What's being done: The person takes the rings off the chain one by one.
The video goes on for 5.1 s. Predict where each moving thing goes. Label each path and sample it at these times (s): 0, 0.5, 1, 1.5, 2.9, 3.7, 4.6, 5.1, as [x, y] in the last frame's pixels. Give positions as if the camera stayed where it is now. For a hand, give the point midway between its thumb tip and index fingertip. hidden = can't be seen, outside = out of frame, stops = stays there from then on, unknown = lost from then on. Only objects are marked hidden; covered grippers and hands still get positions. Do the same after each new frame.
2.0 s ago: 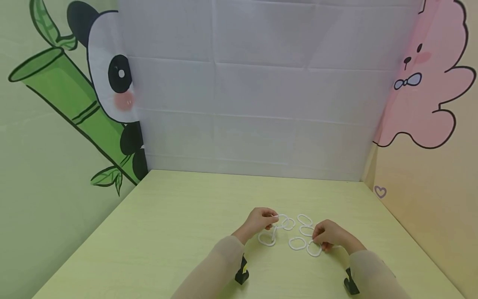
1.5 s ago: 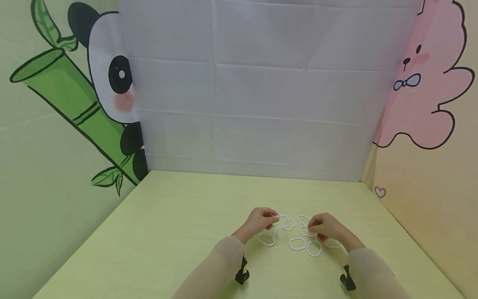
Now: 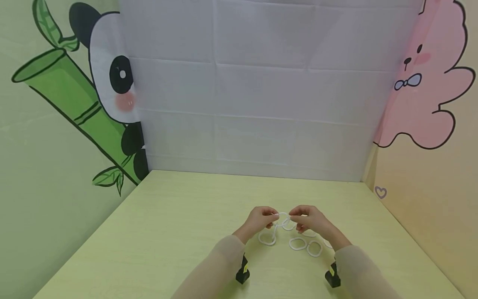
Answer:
white plastic ring: [267, 238] [267, 238] [268, 238] [268, 237] [276, 240] [279, 239] [280, 236] [281, 235]
white plastic ring: [271, 233] [272, 232] [275, 231] [277, 229] [282, 226] stops

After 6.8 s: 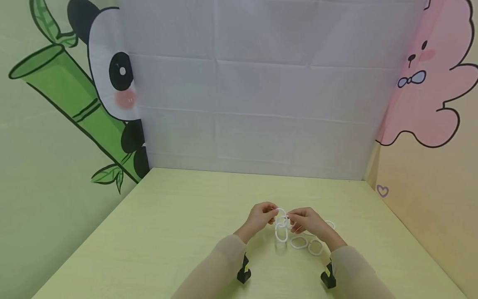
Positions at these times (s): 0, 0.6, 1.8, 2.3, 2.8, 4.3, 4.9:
right hand: [281, 215] [280, 219] [277, 226] [276, 230] [276, 233] [274, 222] [276, 214]

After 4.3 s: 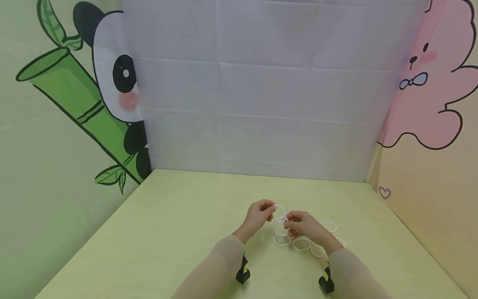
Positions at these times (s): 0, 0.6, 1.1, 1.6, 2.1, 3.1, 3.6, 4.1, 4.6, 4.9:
white plastic ring: [282, 225] [285, 218] [287, 214] [289, 212] [288, 213] [288, 214] [288, 214] [288, 217] [288, 222] [290, 226]
white plastic ring: [278, 213] [277, 213] [279, 218] [282, 222] [281, 221] [282, 219] [282, 219] [278, 216] [274, 215] [274, 214]
right hand: [277, 223] [279, 215] [282, 210] [283, 208] [282, 208] [282, 209] [283, 209] [282, 209] [281, 216] [282, 220]

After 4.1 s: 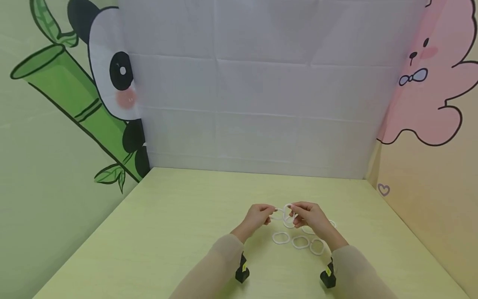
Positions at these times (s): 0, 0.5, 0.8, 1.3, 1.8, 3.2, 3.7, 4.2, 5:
white plastic ring: [288, 214] [288, 220] [290, 223] [291, 230] [289, 240] [291, 251] [292, 254] stops
white plastic ring: [278, 213] [274, 212] [274, 212] [273, 212] [274, 212] [274, 213] [275, 217] [277, 221] [274, 232]
left hand: [269, 208] [267, 207] [266, 207] [265, 206] [266, 207] [265, 209] [267, 212] [268, 217] [265, 226]
right hand: [282, 207] [281, 214] [282, 218] [283, 224] [281, 232] [284, 245] stops

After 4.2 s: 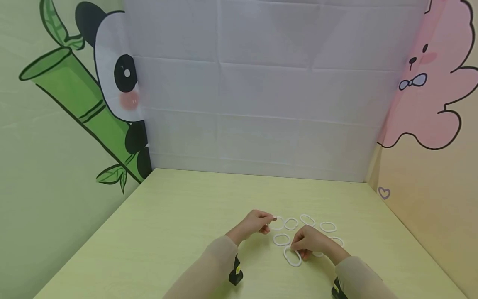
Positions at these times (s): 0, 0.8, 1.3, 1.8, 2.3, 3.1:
white plastic ring: [277, 223] [274, 233] [271, 241] [270, 251] stops
left hand: [268, 218] [265, 227] [265, 233] [263, 242] [262, 244] [259, 245]

